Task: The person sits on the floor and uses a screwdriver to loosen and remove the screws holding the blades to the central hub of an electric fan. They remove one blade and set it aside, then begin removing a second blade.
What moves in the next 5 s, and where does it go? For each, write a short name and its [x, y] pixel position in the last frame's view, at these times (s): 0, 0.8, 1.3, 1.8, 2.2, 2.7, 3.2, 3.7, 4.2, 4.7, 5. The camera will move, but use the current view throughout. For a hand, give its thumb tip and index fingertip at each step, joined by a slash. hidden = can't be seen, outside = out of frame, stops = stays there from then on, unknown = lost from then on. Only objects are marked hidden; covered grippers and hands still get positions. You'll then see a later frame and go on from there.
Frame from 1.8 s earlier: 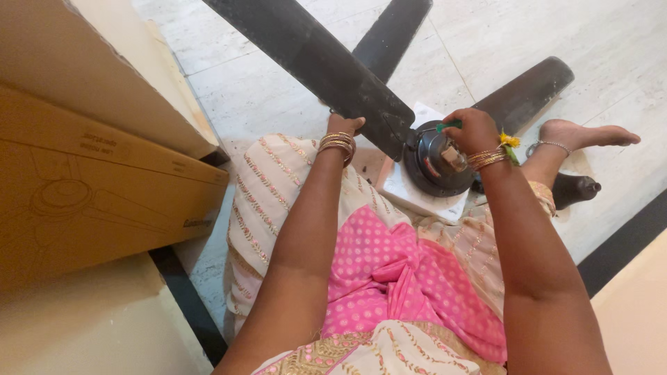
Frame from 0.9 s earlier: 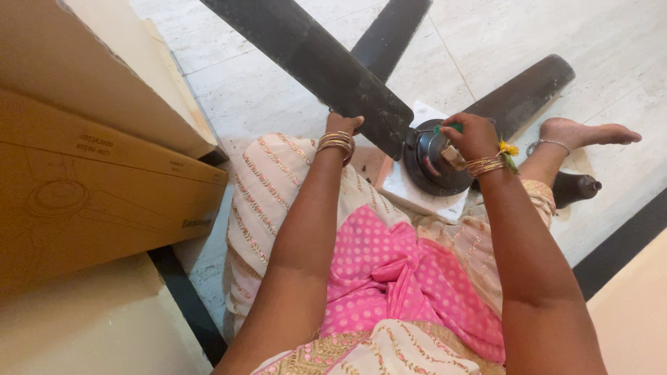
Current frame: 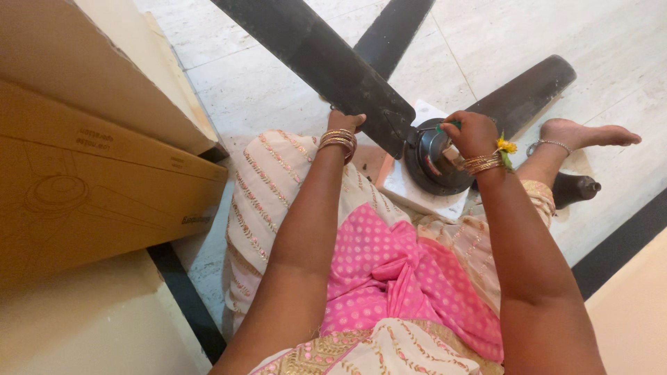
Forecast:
green-handled screwdriver: [443, 125] [442, 128] [441, 127] [440, 130] [440, 128] [446, 116] [423, 119] [476, 193] [462, 216] [456, 209] [458, 205]
right hand: [441, 126]/[447, 123] [439, 140]/[442, 127] [439, 130]/[446, 128] [440, 137]/[443, 129] [438, 132]/[447, 132] [441, 123]/[450, 114] [421, 128]/[422, 119] [463, 188]/[461, 179] [450, 213]/[444, 204] [442, 210]/[438, 207] [438, 208]/[437, 201]

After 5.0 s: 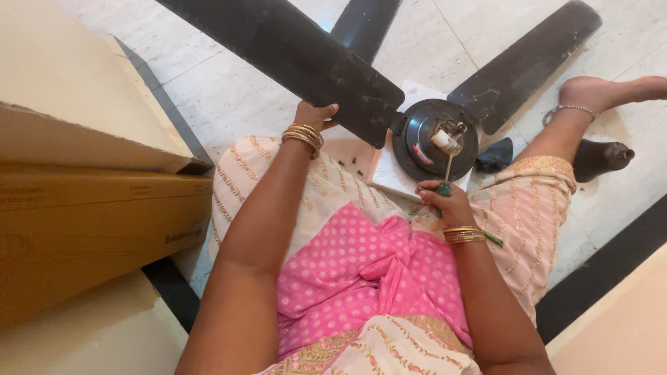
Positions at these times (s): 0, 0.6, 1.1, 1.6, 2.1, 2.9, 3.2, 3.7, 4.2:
green-handled screwdriver: [445, 186] [409, 102] [408, 104] [407, 101] [410, 97] [412, 98] stops
dark fan blade: [281, 47] [267, 42] [282, 52] [276, 50] [273, 59] [280, 83] [287, 74] [297, 80] [304, 81]
left hand: [336, 107]/[331, 95] [336, 107]/[333, 97] [337, 107]/[332, 98] [336, 107]/[332, 100] [336, 109]/[329, 105] [330, 124]/[318, 113] [318, 118]/[314, 112] [313, 106]/[309, 114] [382, 134]/[384, 119]
right hand: [423, 192]/[423, 184] [406, 112]/[411, 108] [403, 112]/[412, 110] [400, 112]/[412, 110] [402, 115]/[412, 108] [403, 114]/[413, 110] stops

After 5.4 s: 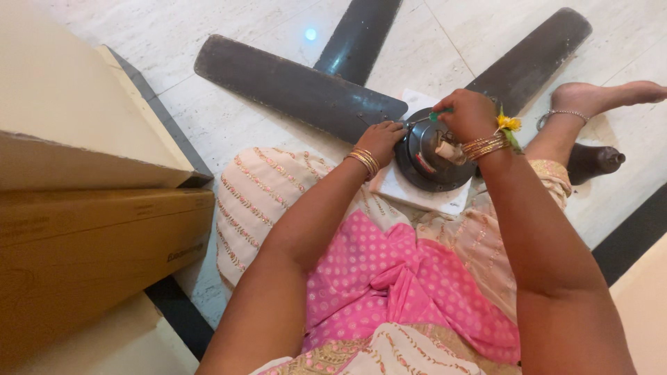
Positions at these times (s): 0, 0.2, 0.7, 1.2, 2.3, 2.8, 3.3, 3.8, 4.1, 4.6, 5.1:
green-handled screwdriver: [432, 117] [431, 116] [429, 115] [426, 116] [427, 117] [418, 122] [470, 185] [469, 198] stops
left hand: [390, 146]/[405, 129] [390, 144]/[406, 129] [389, 143]/[405, 129] [390, 143]/[405, 129] [390, 143]/[405, 129] [391, 143]/[406, 129] [404, 148]/[407, 115] [384, 147]/[399, 121] [387, 145]/[399, 122] [389, 148]/[400, 123] [403, 131]/[407, 119]
right hand: [439, 118]/[436, 110] [437, 119]/[433, 114] [439, 116]/[428, 116] [436, 116]/[424, 117] [428, 124]/[443, 116] [428, 116]/[419, 114] [461, 187]/[470, 179] [461, 202]/[468, 195] stops

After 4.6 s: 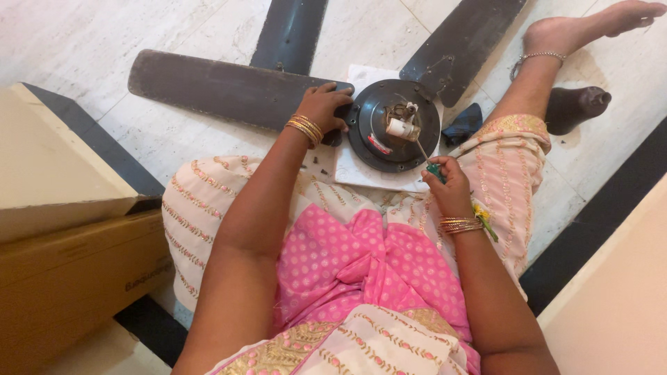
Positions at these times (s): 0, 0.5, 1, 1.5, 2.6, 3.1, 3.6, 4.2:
green-handled screwdriver: [431, 167] [430, 166] [429, 166] [427, 165] [428, 168] [433, 162] [403, 109] [379, 89]
left hand: [344, 131]/[350, 103] [352, 111]/[353, 98] [353, 106]/[352, 102] [352, 106]/[354, 103] [351, 109]/[353, 100] stops
right hand: [424, 173]/[430, 162] [422, 173]/[428, 162] [420, 173]/[426, 162] [419, 174]/[425, 162] [421, 176]/[428, 167] [428, 170]/[433, 156] [406, 119]/[410, 107] [382, 85]/[391, 75]

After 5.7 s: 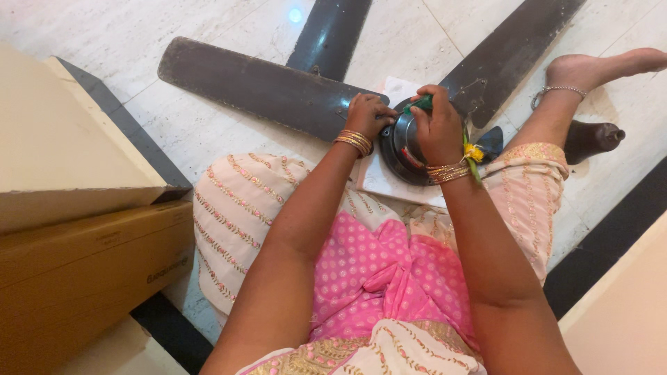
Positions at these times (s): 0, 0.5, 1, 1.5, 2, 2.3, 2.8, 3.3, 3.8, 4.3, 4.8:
right hand: [413, 108]/[421, 92] [399, 106]/[408, 95] [397, 98]/[413, 90] [395, 104]/[405, 95] [393, 107]/[399, 93] [402, 98]/[413, 83] [397, 92]/[411, 85] [397, 99]/[413, 90] [396, 104]/[409, 97] [395, 106]/[409, 96] [394, 109]/[414, 102]

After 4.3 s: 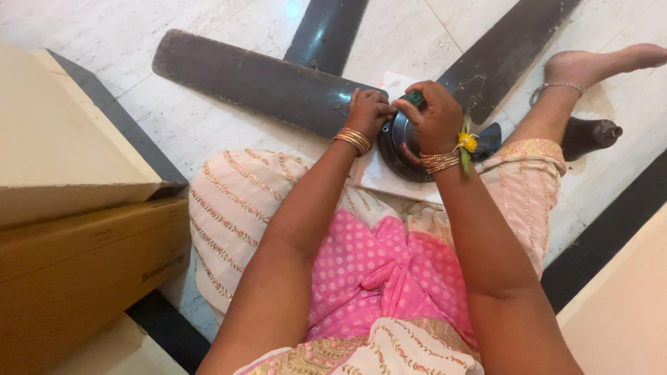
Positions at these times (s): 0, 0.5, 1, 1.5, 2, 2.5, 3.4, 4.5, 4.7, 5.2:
left hand: [391, 117]/[394, 112] [391, 117]/[393, 112] [390, 115]/[392, 112] [390, 114]/[393, 112] [390, 114]/[393, 111] [391, 115]/[394, 111] [391, 109]/[395, 98] [409, 98]/[413, 83] [412, 101]/[417, 91] [411, 82]/[395, 86]
right hand: [397, 101]/[410, 90] [395, 104]/[416, 96] [403, 102]/[413, 84] [400, 99]/[409, 76] [401, 108]/[416, 77] [408, 105]/[413, 76] [402, 103]/[413, 87] [476, 165]/[483, 149] [469, 159]/[476, 143] [471, 159]/[474, 146]

